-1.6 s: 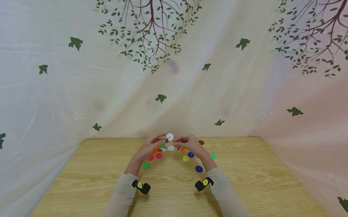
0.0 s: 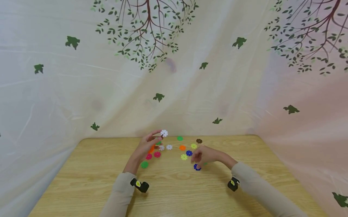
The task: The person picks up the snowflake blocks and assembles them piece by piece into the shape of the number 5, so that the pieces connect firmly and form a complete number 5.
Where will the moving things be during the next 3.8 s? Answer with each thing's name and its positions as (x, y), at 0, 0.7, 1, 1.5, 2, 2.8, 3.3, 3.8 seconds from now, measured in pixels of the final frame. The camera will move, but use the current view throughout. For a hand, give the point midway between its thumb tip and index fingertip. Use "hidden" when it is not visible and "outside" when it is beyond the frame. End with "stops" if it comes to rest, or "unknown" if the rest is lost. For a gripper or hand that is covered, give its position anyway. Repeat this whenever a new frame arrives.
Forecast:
blue snowflake block: (197, 167) (196, 166) (195, 167) (191, 166) (182, 161) (163, 151) (160, 150) (158, 150)
right hand: (195, 165) (197, 167) (196, 168) (191, 167) (182, 161) (164, 151) (162, 150) (161, 151)

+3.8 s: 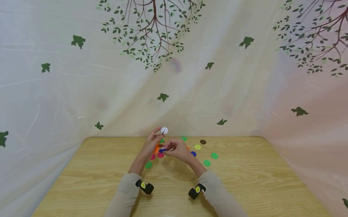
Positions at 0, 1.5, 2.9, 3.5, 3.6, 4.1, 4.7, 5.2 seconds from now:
right hand: (164, 151) (162, 151) (162, 151) (160, 150) (160, 150) (168, 152) (192, 156) (204, 160)

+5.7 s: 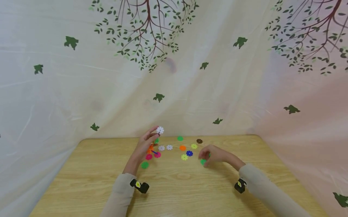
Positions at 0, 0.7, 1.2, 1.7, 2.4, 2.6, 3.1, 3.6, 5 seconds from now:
green snowflake block: (203, 162) (203, 162) (198, 160) (183, 155) (163, 149) (160, 149) (159, 152) (159, 153) (163, 153)
right hand: (202, 162) (201, 164) (197, 163) (181, 159) (161, 150) (159, 148) (159, 150) (159, 150) (162, 149)

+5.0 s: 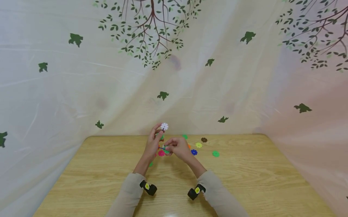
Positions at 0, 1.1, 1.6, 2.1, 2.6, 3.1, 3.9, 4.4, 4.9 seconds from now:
multicolored snowflake block assembly: (162, 139) (162, 137) (163, 135) stops
green snowflake block: (166, 151) (168, 148) (173, 146) (173, 144) (172, 140) (171, 142) stops
left hand: (162, 127) (161, 125) (171, 137) (172, 142) (170, 140) stops
right hand: (165, 147) (167, 144) (171, 141) (172, 140) (176, 137) (187, 145) (194, 152) stops

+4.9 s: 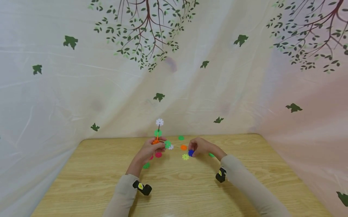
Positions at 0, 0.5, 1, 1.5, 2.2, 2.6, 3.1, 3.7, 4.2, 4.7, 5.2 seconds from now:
blue snowflake block: (191, 153) (191, 152) (189, 151) (178, 147) (174, 143) (173, 143) (173, 142) (173, 143) (172, 143) (170, 144) (168, 144)
right hand: (192, 153) (192, 152) (189, 151) (179, 145) (175, 143) (174, 144) (173, 143) (173, 144) (172, 144) (171, 145) (178, 148)

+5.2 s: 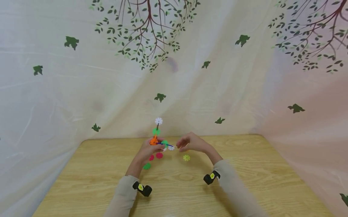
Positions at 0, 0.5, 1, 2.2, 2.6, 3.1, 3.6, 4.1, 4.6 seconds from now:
yellow snowflake block: (186, 158) (186, 158) (186, 158) (188, 159) (187, 159) (182, 154) (178, 145) (176, 145) (175, 143)
right hand: (179, 149) (187, 153) (188, 157) (189, 159) (188, 159) (183, 153) (179, 146) (176, 145) (175, 143)

